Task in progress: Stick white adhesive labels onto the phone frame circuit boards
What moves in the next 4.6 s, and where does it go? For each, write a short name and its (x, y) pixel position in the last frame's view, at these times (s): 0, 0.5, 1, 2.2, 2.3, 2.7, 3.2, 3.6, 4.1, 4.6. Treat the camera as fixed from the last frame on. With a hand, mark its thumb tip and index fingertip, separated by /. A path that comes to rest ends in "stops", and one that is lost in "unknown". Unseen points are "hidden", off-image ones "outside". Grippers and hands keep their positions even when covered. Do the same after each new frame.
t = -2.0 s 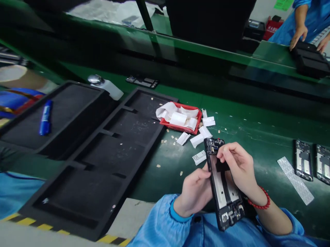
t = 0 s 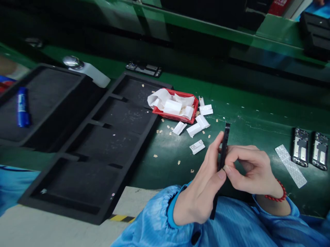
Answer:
black phone frame with circuit board: (221, 170) (219, 167) hidden hidden hidden hidden (215, 176) (212, 169) (205, 165) hidden
left hand: (223, 167)/(222, 132) (218, 164)/(221, 132) (205, 162)/(210, 132) unknown
right hand: (223, 168)/(232, 175) (219, 165)/(228, 172) (215, 172)/(212, 170) (217, 165)/(212, 164) (215, 166)/(212, 164) (229, 158)/(220, 164) (251, 164)/(249, 176) (257, 172)/(248, 173) (213, 168)/(222, 164) (219, 165)/(231, 138)

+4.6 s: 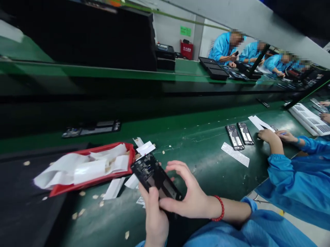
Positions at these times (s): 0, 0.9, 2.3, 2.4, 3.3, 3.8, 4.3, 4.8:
black phone frame with circuit board: (156, 183) (216, 131) stops
black phone frame with circuit board: (92, 128) (92, 128) (84, 129) (86, 130) hidden hidden hidden hidden
left hand: (150, 183)/(140, 170) (169, 168)/(168, 158) (141, 182)/(148, 174) (136, 183)/(146, 175) (74, 234)/(93, 221) unknown
right hand: (157, 209)/(165, 171) (212, 141)/(217, 132) (113, 126)/(116, 119) (118, 127)/(121, 120) unknown

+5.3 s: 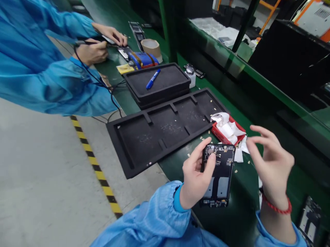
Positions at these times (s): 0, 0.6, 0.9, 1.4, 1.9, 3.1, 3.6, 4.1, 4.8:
black phone frame with circuit board: (217, 175) (230, 176) (231, 177) (232, 177) (232, 176) (229, 178) (224, 168) (222, 168) (220, 169)
small white label sheet: hidden hidden hidden hidden hidden hidden hidden (221, 173) (228, 182)
left hand: (214, 154)/(212, 138) (223, 166)/(220, 143) (226, 166)/(222, 143) (228, 167)/(223, 142) (227, 165)/(222, 141) (221, 158)/(223, 136) (226, 161)/(225, 143) unknown
right hand: (244, 141)/(244, 142) (230, 166)/(232, 167) (230, 166)/(233, 168) (233, 166)/(236, 168) (237, 165)/(241, 169) (234, 160)/(241, 162) (229, 149)/(236, 149) (224, 173)/(222, 169) (230, 176)/(229, 174)

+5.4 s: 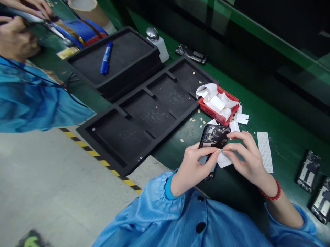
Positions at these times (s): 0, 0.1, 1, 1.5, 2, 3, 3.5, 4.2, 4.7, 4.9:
black phone frame with circuit board: (212, 149) (212, 147) (213, 145) (212, 145) (211, 144) (215, 172) (218, 160) (227, 153) (230, 148) (229, 147)
left hand: (218, 151)/(221, 151) (219, 153)/(222, 153) (219, 153)/(221, 155) (219, 152)/(221, 153) (217, 151)/(220, 152) (216, 163)/(224, 134) (214, 144)/(227, 140) (234, 163)/(236, 121) (229, 157)/(237, 122) (228, 152)/(234, 121)
right hand: (227, 151)/(225, 151) (226, 150)/(224, 150) (226, 151)/(226, 156) (228, 152)/(224, 152) (227, 155)/(225, 157) (230, 142)/(226, 142) (224, 152)/(224, 158) (230, 160)/(237, 168) (230, 159)/(236, 169) (229, 156)/(234, 163)

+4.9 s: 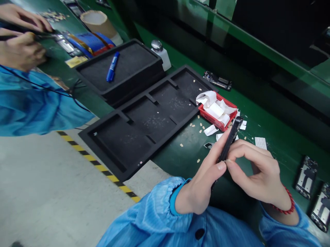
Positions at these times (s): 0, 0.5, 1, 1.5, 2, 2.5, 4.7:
black phone frame with circuit board: (227, 152) (222, 150) (220, 152) (217, 138) (250, 154) outside hidden
black phone frame with circuit board: (218, 80) (218, 80) (218, 80) (218, 80) (218, 80) (218, 80) (212, 133)
left hand: (226, 157)/(231, 128) (219, 157)/(226, 125) (207, 152)/(221, 129) (215, 144)/(216, 133) (238, 144)/(233, 132) (236, 143)/(233, 136) (202, 140)/(210, 137)
right hand: (227, 160)/(232, 168) (222, 163)/(220, 162) (222, 164)/(218, 159) (222, 159)/(220, 152) (267, 164)/(261, 153) outside unknown

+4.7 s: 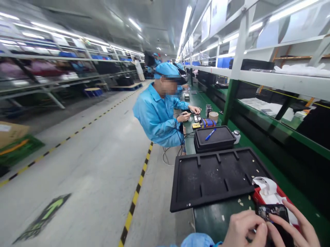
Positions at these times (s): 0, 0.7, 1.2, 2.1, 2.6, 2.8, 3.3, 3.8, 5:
black phone frame with circuit board: (276, 225) (262, 229) (232, 244) outside outside outside outside outside (215, 239)
left hand: (264, 227)/(268, 232) (253, 222)/(254, 217) (233, 201)/(232, 185) (257, 224)/(256, 199) (259, 228)/(255, 199) (262, 229)/(255, 198) (264, 227)/(256, 196) (261, 220)/(257, 194) (240, 214)/(240, 219)

